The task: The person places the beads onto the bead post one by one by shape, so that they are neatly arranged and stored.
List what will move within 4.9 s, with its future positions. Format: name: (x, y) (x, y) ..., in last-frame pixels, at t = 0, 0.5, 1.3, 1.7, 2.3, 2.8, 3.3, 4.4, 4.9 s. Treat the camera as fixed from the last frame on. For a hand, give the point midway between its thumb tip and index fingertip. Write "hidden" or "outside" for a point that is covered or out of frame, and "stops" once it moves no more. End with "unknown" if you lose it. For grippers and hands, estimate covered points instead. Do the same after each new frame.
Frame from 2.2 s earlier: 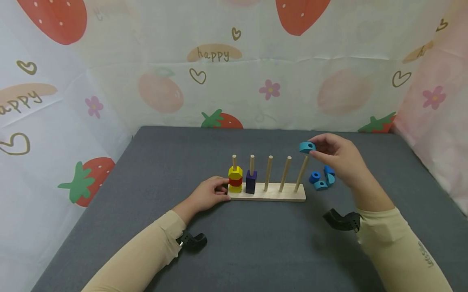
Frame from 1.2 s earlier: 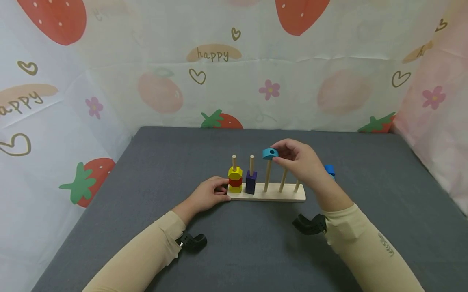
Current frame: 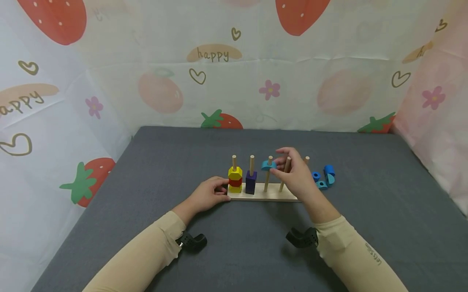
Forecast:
teal half-round bead: (268, 165) (268, 175) (266, 186) stops
right hand: (268, 159) (266, 170) (265, 183) (266, 183) (266, 174) (273, 149) (302, 142) (326, 170) (321, 174)

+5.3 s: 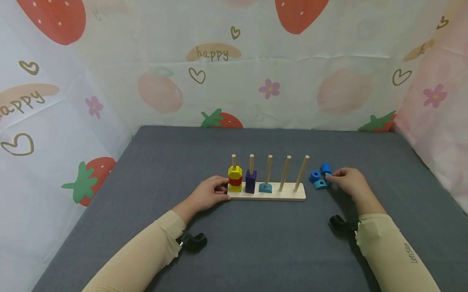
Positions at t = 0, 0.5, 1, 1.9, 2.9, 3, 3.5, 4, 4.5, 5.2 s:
teal half-round bead: (328, 178) (327, 180) (327, 173) (298, 146) (270, 153) (270, 155) (269, 163) (268, 173) (266, 184) (266, 185)
right hand: (320, 175) (319, 179) (318, 172) (290, 147) (266, 154) (265, 156) (268, 157) (265, 172) (264, 179) (265, 171)

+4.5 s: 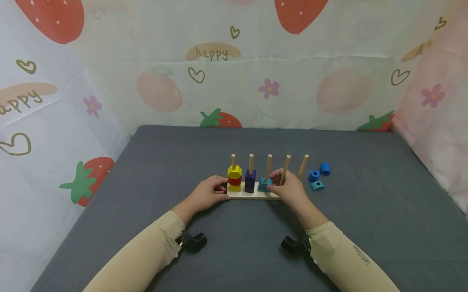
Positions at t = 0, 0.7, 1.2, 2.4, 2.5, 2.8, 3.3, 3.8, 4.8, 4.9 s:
teal half-round bead: (317, 186) (317, 186) (317, 186) (317, 186) (317, 186) (317, 186) (316, 186) (317, 186) (315, 144) (309, 141)
right hand: (263, 179) (264, 171) (267, 152) (305, 160) (307, 164) (309, 171) (308, 180) (309, 184) (307, 146) (302, 143)

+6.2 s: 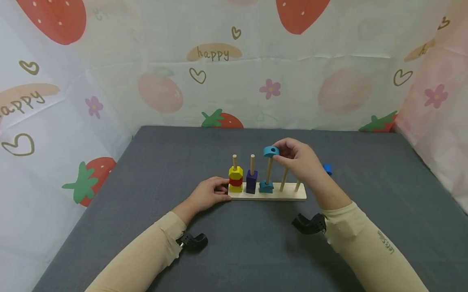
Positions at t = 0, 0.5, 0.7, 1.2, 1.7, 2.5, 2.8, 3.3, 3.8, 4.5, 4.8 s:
teal half-round bead: (271, 151) (271, 158) (270, 161) (268, 171) (268, 180) stops
right hand: (267, 153) (266, 158) (267, 158) (267, 169) (266, 178) (269, 160) (270, 153) (292, 138) (311, 145) (309, 163) (304, 168)

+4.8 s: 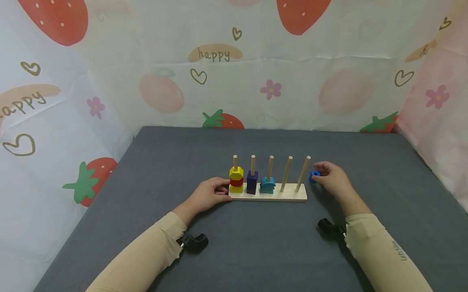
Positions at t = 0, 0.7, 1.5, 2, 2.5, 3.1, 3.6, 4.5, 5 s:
blue cylindrical bead: (314, 175) (315, 171) (310, 146) (295, 151) (290, 159) (286, 175) (284, 187) stops
right hand: (305, 169) (306, 168) (299, 144) (286, 150) (282, 159) (281, 174) (279, 182) (298, 172) (321, 157)

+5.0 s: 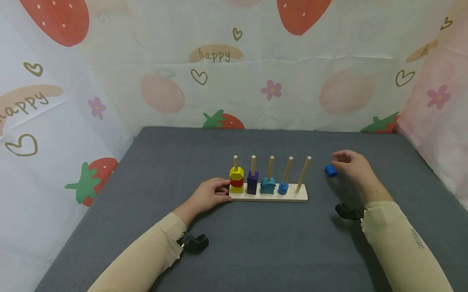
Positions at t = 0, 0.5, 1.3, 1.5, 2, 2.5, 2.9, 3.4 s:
blue cylindrical bead: (331, 170) (326, 170) (328, 163) (325, 159) (310, 150) (301, 148) (294, 155) hidden
right hand: (322, 158) (315, 165) (316, 160) (314, 155) (304, 148) (295, 145) (285, 152) unknown

